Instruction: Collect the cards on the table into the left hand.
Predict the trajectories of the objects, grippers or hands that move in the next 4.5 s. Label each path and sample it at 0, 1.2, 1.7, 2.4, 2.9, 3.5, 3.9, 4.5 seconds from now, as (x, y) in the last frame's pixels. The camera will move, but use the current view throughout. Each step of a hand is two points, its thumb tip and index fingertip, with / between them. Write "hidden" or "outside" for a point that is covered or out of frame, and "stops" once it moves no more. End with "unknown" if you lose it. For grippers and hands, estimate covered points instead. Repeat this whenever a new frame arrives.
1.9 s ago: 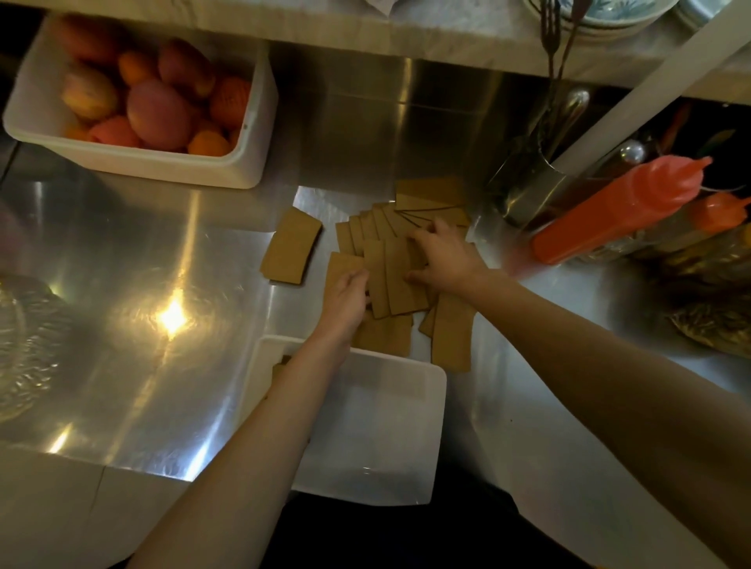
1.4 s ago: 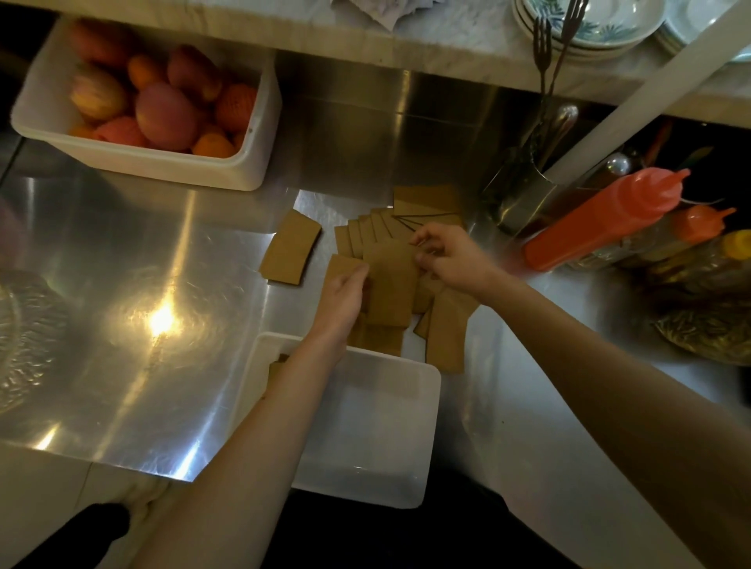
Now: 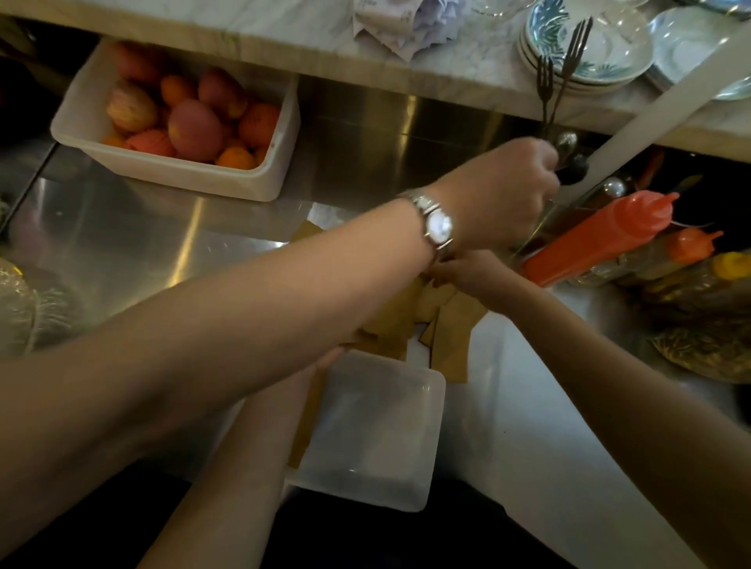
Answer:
stack of brown cardboard cards: (393, 311) (372, 355) (366, 356) (385, 362) (376, 350) (366, 342) (347, 352) (281, 364)
brown cardboard card: (451, 345) (453, 346) (456, 347) (402, 354) hidden hidden hidden hidden
brown cardboard card: hidden hidden hidden (450, 353) (447, 325) (415, 308) (400, 294) hidden
brown cardboard card: (347, 284) (347, 284) (347, 284) (347, 284) (347, 284) (347, 284) (347, 284) (346, 299)
left hand: (472, 223)/(462, 241) (376, 342)/(392, 340) (353, 310)/(385, 316) (388, 315)/(415, 325) (383, 327)/(386, 303) (371, 314)/(376, 302) (353, 313)/(373, 312) (276, 328)/(287, 306)
right hand: (420, 245)/(418, 240) (443, 338)/(461, 302) (462, 327)/(468, 309) (414, 306)/(410, 299) (449, 327)/(481, 296) (426, 292)/(423, 273) (418, 278)/(415, 266) (356, 289)/(363, 262)

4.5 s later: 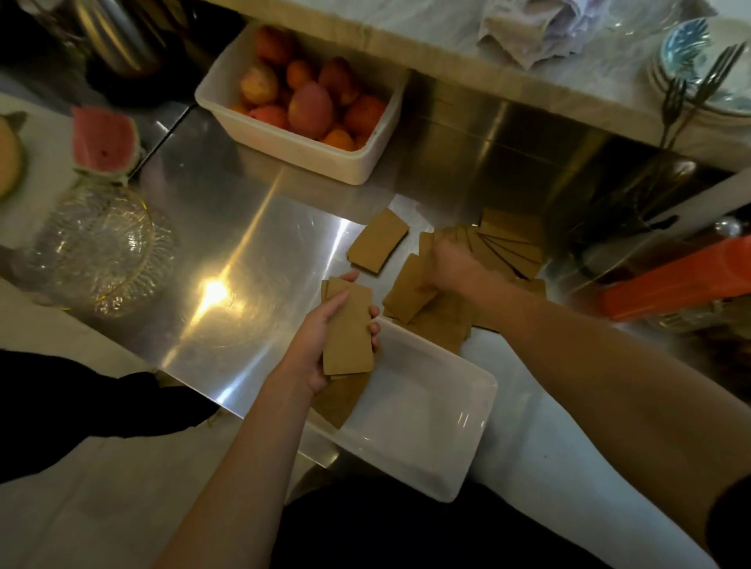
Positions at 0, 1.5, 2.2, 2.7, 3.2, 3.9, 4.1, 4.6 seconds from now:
stack of brown cardboard cards: (349, 328) (358, 329) (361, 322) (361, 329) (372, 329) (381, 327) (394, 331) (428, 367)
small bunch of brown cardboard cards: (444, 321) (444, 321) (480, 319) (451, 313) (468, 302) (485, 309) (503, 324) (441, 434)
left hand: (353, 294)/(364, 277) (362, 288)/(383, 286) (371, 285)/(384, 279) (371, 291)/(385, 281) (382, 293)/(397, 283) (391, 290)/(407, 282) (407, 289)/(423, 286) (427, 320)/(472, 344)
right hand: (424, 280)/(434, 257) (431, 314)/(405, 282) (491, 315)/(500, 282) (454, 316)/(465, 274) (475, 298)/(483, 260) (497, 295)/(503, 266) (512, 307)/(514, 272) (456, 347)/(462, 293)

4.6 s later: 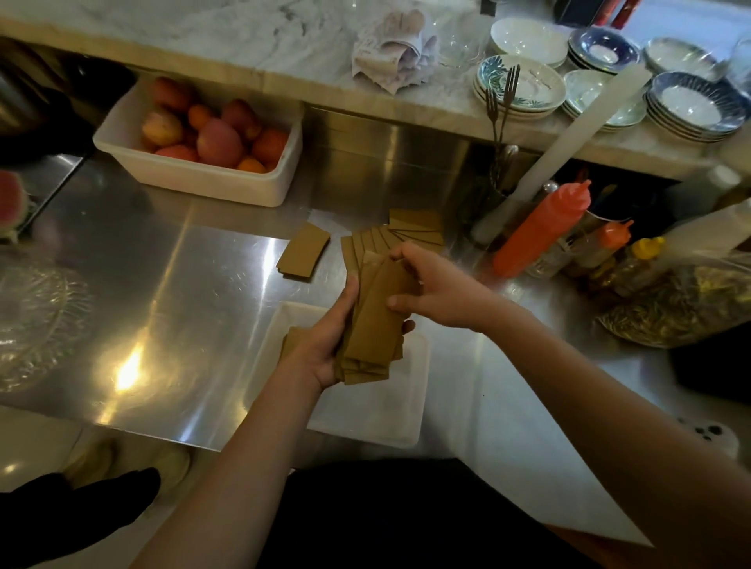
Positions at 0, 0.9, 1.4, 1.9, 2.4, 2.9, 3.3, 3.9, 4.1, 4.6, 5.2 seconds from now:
stack of brown cardboard cards: (368, 323) (340, 343) (340, 327) (335, 303) (353, 295) (360, 294) (374, 296) (364, 302) (361, 306) (369, 327) (382, 349)
small bunch of brown cardboard cards: hidden (404, 287) (396, 282) (393, 283) (427, 316) (411, 290) (412, 286) (411, 286) (422, 286) (454, 293) (390, 345)
left hand: (358, 279)/(399, 299) (318, 282)/(348, 293) (330, 269)/(359, 280) (329, 250)/(348, 261) (341, 243)/(366, 254) (349, 241)/(372, 255) (362, 241)/(384, 257) (353, 246)/(374, 260) (350, 250)/(372, 264) (358, 268)/(385, 283) (369, 299)/(409, 322)
right hand: (386, 297)/(382, 257) (433, 310)/(436, 294) (413, 286)/(423, 276) (392, 278)/(412, 257) (430, 316)/(454, 312) (415, 298)/(442, 294) (418, 294)/(435, 289) (422, 292)/(447, 280) (437, 298)/(449, 282) (471, 285)/(462, 259) (389, 326)/(381, 279)

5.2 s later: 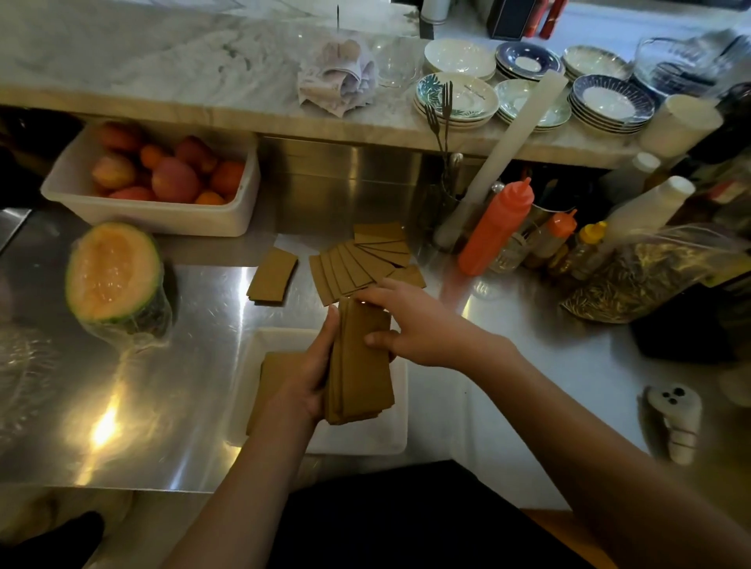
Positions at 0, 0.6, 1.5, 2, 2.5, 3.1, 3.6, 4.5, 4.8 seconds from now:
stack of brown cardboard cards: (358, 360) (338, 363) hidden hidden (339, 303) (336, 311) (344, 297) (326, 299) (334, 327)
small bunch of brown cardboard cards: (381, 239) (381, 239) (389, 246) (391, 252) (395, 246) (395, 254) (391, 252) (388, 253) (374, 288)
left hand: (338, 314)/(381, 330) (314, 305)/(346, 312) unknown
right hand: (361, 336)/(348, 292) (395, 292)/(396, 276) (378, 237)/(355, 219) (385, 242)/(362, 225) (383, 229)/(375, 220) (395, 246)/(372, 226) (389, 241)/(370, 220) (389, 240)/(380, 221) (376, 272)/(365, 238)

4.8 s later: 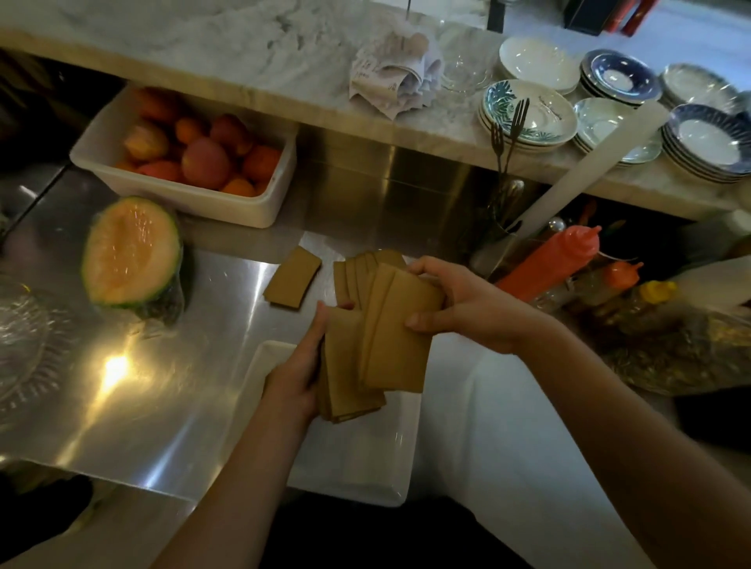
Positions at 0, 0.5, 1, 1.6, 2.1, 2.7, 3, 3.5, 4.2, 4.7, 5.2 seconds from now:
stack of brown cardboard cards: (347, 366) (355, 378) (362, 392) (353, 362) (353, 352) (355, 364) (350, 364) (339, 341) (334, 331) (336, 333) (326, 332)
small bunch of brown cardboard cards: (399, 328) (365, 374) hidden hidden hidden hidden hidden hidden hidden hidden hidden
brown cardboard card: (424, 305) (424, 305) (424, 305) (419, 309) (414, 315) (441, 321) (425, 303) (402, 279) (411, 287) (402, 288) (398, 275)
left hand: (327, 305)/(360, 308) (337, 329)/(373, 341) (359, 351)/(374, 338) (342, 313)/(372, 317) (342, 308)/(372, 313) (349, 315)/(373, 318) (341, 314)/(363, 312) (325, 297)/(350, 293) (323, 289)/(346, 287) (325, 291)/(348, 288) (313, 293)/(337, 289)
right hand: (405, 323)/(398, 277) (364, 366)/(371, 305) (363, 376)/(377, 360) (428, 311)/(447, 294) (420, 325)/(428, 296) (427, 307)/(430, 313) (420, 275)/(419, 274) (394, 273)/(395, 244) (402, 287)/(398, 252) (393, 283)/(388, 255) (389, 273)/(392, 245)

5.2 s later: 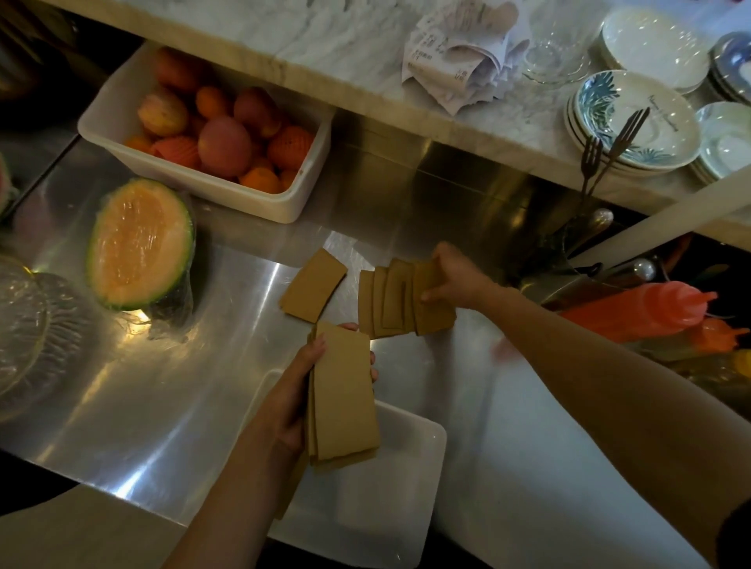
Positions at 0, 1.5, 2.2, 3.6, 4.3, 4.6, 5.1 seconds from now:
stack of brown cardboard cards: (343, 394) (341, 493) (323, 439) (309, 391) (299, 394) (287, 394) (291, 391)
brown cardboard card: (433, 297) (342, 509) hidden hidden hidden hidden hidden
left hand: (331, 350)/(361, 333) (313, 496)/(354, 404) (304, 402)/(368, 378) (278, 358)/(320, 326) (260, 360)/(316, 329) (259, 356)/(304, 327) (256, 361)/(311, 330)
right hand: (422, 294)/(430, 260) (336, 476)/(359, 459) (396, 367)/(402, 366) (384, 300)/(396, 263) (375, 300)/(384, 262) (373, 307)/(387, 260) (390, 303)/(398, 270)

